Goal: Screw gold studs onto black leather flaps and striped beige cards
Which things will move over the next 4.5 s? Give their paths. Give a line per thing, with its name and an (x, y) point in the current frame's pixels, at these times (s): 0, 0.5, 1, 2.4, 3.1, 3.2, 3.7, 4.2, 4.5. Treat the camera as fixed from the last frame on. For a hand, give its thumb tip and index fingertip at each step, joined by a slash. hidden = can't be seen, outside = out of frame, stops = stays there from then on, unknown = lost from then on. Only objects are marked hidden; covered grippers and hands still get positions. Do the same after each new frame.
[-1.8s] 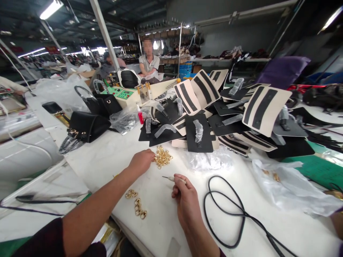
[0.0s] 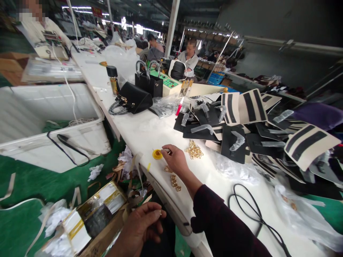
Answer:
white-handled pointed hand tool: (167, 151) (171, 151) (200, 198) outside (233, 208) (231, 201) (237, 202) (240, 204) (239, 201)
small gold ring stud: (161, 213) (159, 205) (173, 214) (196, 249) (185, 204) (184, 194) hidden hidden hidden
left hand: (161, 208)/(159, 208) (158, 207)/(158, 203) (172, 217)/(170, 209) (198, 255)/(191, 240) (185, 204)/(186, 204) (184, 200)/(186, 200) (197, 172)/(193, 168) (197, 159)/(194, 159) (198, 165)/(195, 163)
right hand: (163, 151)/(162, 149) (168, 150)/(167, 149) (207, 197)/(199, 192) outside (238, 203)/(232, 205) (235, 196)/(228, 199) (244, 196)/(235, 199) (247, 198)/(237, 202) (247, 198)/(237, 199)

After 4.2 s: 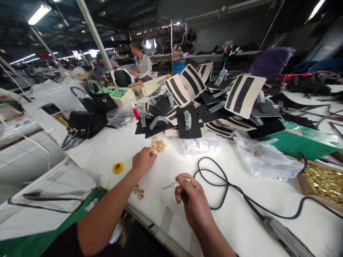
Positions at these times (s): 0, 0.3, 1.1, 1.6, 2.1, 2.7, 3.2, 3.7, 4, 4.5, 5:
white-handled pointed hand tool: (177, 183) (176, 181) (121, 163) (122, 164) (108, 189) (108, 221) (113, 221) (136, 196) (153, 183) (161, 176) (165, 173)
small gold ring stud: hidden (146, 162) (118, 223) (109, 226) (101, 219) (105, 228) (107, 230) (118, 210) (124, 188) hidden hidden
left hand: (155, 155)/(153, 156) (148, 162)/(147, 160) (112, 226)/(123, 220) (104, 229)/(113, 225) (96, 223)/(101, 218) (101, 235)/(106, 227) (103, 237)/(107, 229) (116, 214)/(118, 212) (124, 190)/(126, 189) (137, 163)/(138, 160) (149, 151)/(149, 152)
right hand: (180, 175)/(177, 182) (178, 175)/(177, 179) (118, 167)/(117, 165) (117, 166)/(117, 164) (100, 191)/(110, 185) (97, 224)/(110, 220) (102, 224)/(114, 221) (131, 194)/(138, 196) (149, 178)/(153, 182) (160, 171)/(161, 176) (163, 169)/(164, 174)

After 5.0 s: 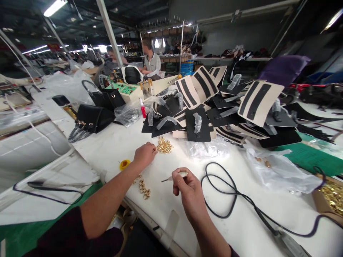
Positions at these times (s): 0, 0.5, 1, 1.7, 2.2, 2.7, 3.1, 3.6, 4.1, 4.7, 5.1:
white-handled pointed hand tool: (176, 176) (173, 177) (122, 162) (126, 161) (121, 162) (126, 196) (130, 213) (131, 216) (129, 218) (131, 218) (134, 218)
small gold ring stud: hidden (143, 166) (116, 223) (110, 232) (106, 228) (112, 217) (120, 217) (122, 220) (120, 222) (121, 222) (126, 220)
left hand: (156, 151)/(156, 152) (147, 167)/(145, 165) (114, 223)/(119, 219) (103, 227)/(116, 225) (100, 237)/(115, 218) (107, 226)/(117, 209) (120, 223)/(126, 213) (122, 226)/(126, 217) (122, 227)/(125, 217) (124, 226)/(126, 218) (127, 224)/(129, 216)
right hand: (174, 171)/(174, 177) (172, 173)/(173, 176) (117, 167)/(120, 164) (122, 163)/(124, 162) (113, 164)/(122, 160) (123, 196)/(129, 191) (122, 214)/(131, 212) (123, 216)/(132, 215) (121, 218)/(128, 219) (123, 218)/(129, 219) (127, 217)/(131, 219)

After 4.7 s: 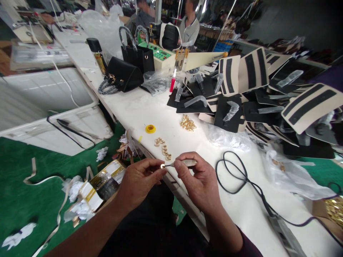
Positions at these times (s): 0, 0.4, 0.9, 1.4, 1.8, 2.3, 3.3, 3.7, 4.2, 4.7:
white-handled pointed hand tool: (182, 163) (184, 164) (205, 152) (210, 151) (215, 151) (218, 151) (199, 163) (199, 165) (199, 164) (198, 168)
small gold ring stud: (162, 166) (163, 167) (159, 151) hidden hidden hidden hidden hidden hidden hidden
small gold ring stud: hidden hidden hidden hidden hidden (184, 125) (174, 162) (175, 162) (177, 162) (178, 165)
left hand: (167, 169)/(164, 165) (166, 169)/(164, 165) (161, 152)/(159, 151) (167, 140)/(163, 136) (186, 121)/(182, 123) (185, 125)/(183, 124) (177, 166)/(174, 163) (176, 166)/(175, 166) (177, 166)/(176, 165) (179, 168)/(179, 167)
right hand: (177, 161)/(177, 164) (180, 161)/(180, 165) (206, 148)/(204, 151) (215, 146)/(209, 151) (220, 146)/(213, 151) (224, 146)/(217, 151) (199, 159)/(197, 162) (195, 161)/(194, 165) (196, 160)/(195, 164) (189, 165)/(189, 166)

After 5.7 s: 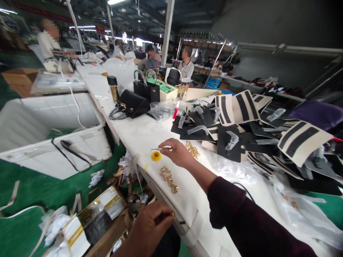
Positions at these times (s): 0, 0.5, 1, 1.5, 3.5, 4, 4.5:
white-handled pointed hand tool: (163, 148) (148, 147) stops
small gold ring stud: (173, 213) (174, 208) (175, 202) outside outside hidden hidden
black leather flap with striped beige back: (229, 143) (229, 143) (229, 143) (229, 143) (255, 189) outside outside
right hand: (162, 150)/(159, 149) (147, 149)/(145, 145) (186, 190)/(181, 186) outside outside outside unknown

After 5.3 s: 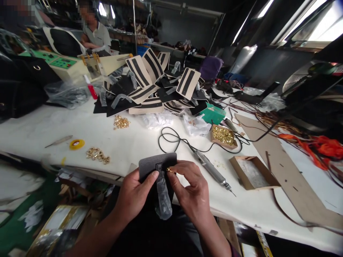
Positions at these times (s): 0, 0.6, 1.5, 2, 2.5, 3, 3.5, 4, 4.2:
small gold ring stud: (169, 169) (164, 178) hidden hidden hidden hidden hidden hidden hidden
black leather flap with striped beige back: (159, 178) (159, 184) (181, 207) (174, 215) (163, 226) (152, 209) (151, 220) (156, 212) (157, 213)
left hand: (157, 172)/(157, 167) (157, 183)/(160, 179) (164, 203)/(174, 185) (159, 205)/(167, 183) (164, 194)/(173, 171) (160, 177)/(164, 165) (157, 185)/(160, 174) (159, 182)/(162, 175) (160, 183)/(163, 176)
right hand: (173, 172)/(170, 171) (168, 182)/(166, 188) (174, 187)/(170, 189) (171, 198)/(168, 196) (176, 177)/(172, 180) (164, 167)/(164, 167) (161, 177)/(160, 177) (164, 176)/(168, 180) (165, 176)/(168, 176)

